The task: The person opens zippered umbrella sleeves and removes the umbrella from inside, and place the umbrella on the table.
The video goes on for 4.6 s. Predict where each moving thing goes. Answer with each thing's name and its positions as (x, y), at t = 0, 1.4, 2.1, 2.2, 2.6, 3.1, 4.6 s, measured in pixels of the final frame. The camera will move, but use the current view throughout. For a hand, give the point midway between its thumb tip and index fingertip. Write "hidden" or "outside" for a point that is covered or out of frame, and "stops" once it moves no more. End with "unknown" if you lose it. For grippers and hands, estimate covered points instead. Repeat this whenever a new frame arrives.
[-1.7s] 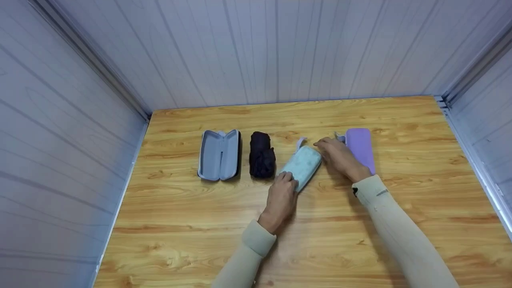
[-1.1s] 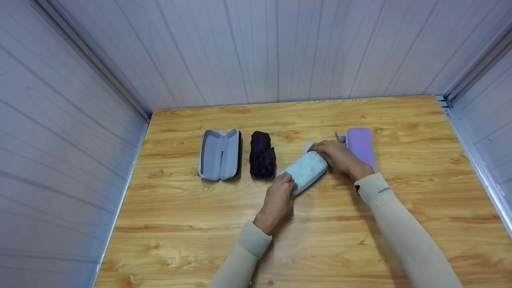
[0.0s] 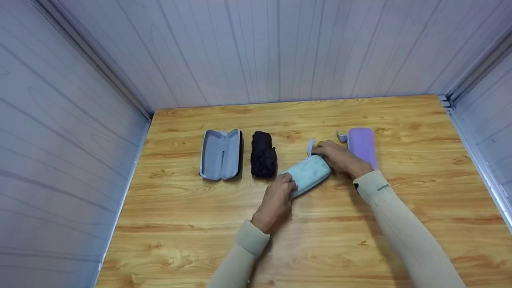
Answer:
right hand: (311, 151) (313, 155) (317, 155) (318, 155) (322, 157) (328, 162) (331, 165)

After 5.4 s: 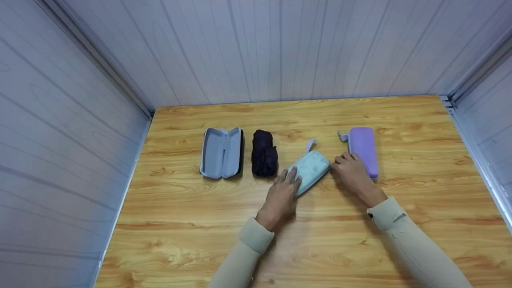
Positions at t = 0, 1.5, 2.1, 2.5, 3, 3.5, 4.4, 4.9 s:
right hand: (330, 164) (323, 169) (322, 171) (321, 173) (318, 174) (318, 174) (318, 178) (319, 181)

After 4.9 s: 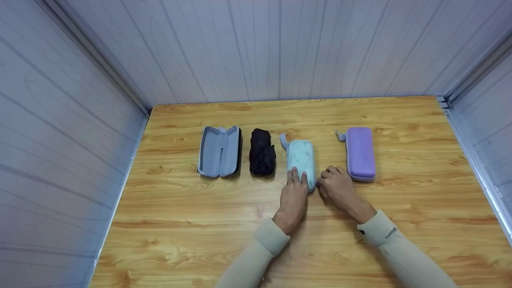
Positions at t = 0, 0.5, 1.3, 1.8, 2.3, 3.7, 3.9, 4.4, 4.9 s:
left hand: (300, 177) (300, 177) (302, 176) (304, 175) (307, 174) (313, 173) stops
right hand: (317, 180) (318, 182) (318, 185) (320, 185) (317, 187) (323, 189) (325, 189) (331, 189) (330, 191)

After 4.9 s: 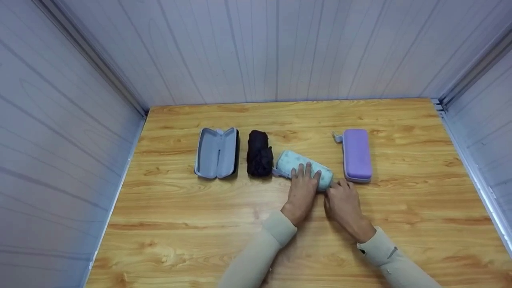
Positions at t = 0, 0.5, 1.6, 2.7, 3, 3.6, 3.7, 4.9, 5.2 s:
left hand: (313, 175) (303, 170) (299, 172) (301, 171) (299, 172) stops
right hand: (327, 193) (332, 191) (329, 191) (318, 186) (315, 187) (313, 187) (313, 188) (302, 187) (302, 187)

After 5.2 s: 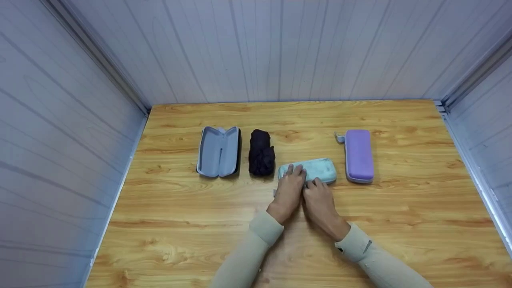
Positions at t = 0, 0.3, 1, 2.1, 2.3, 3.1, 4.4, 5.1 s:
right hand: (304, 187) (303, 187) (313, 171) (315, 177) (316, 178) (313, 181) (308, 187) (306, 188)

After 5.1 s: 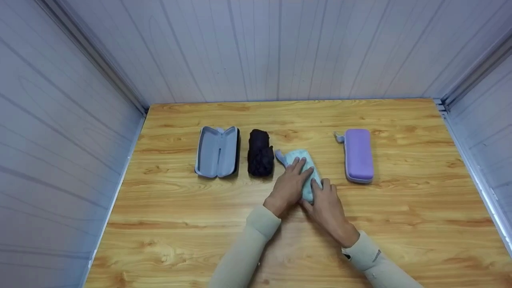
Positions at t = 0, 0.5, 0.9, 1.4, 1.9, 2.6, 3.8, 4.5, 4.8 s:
left hand: (305, 173) (306, 173) (305, 174) (312, 187) (314, 188) (313, 188) (288, 175) (282, 177) (282, 177)
right hand: (305, 188) (303, 189) (306, 191) (318, 188) (318, 186) (319, 185) (325, 177) (305, 172) (302, 174)

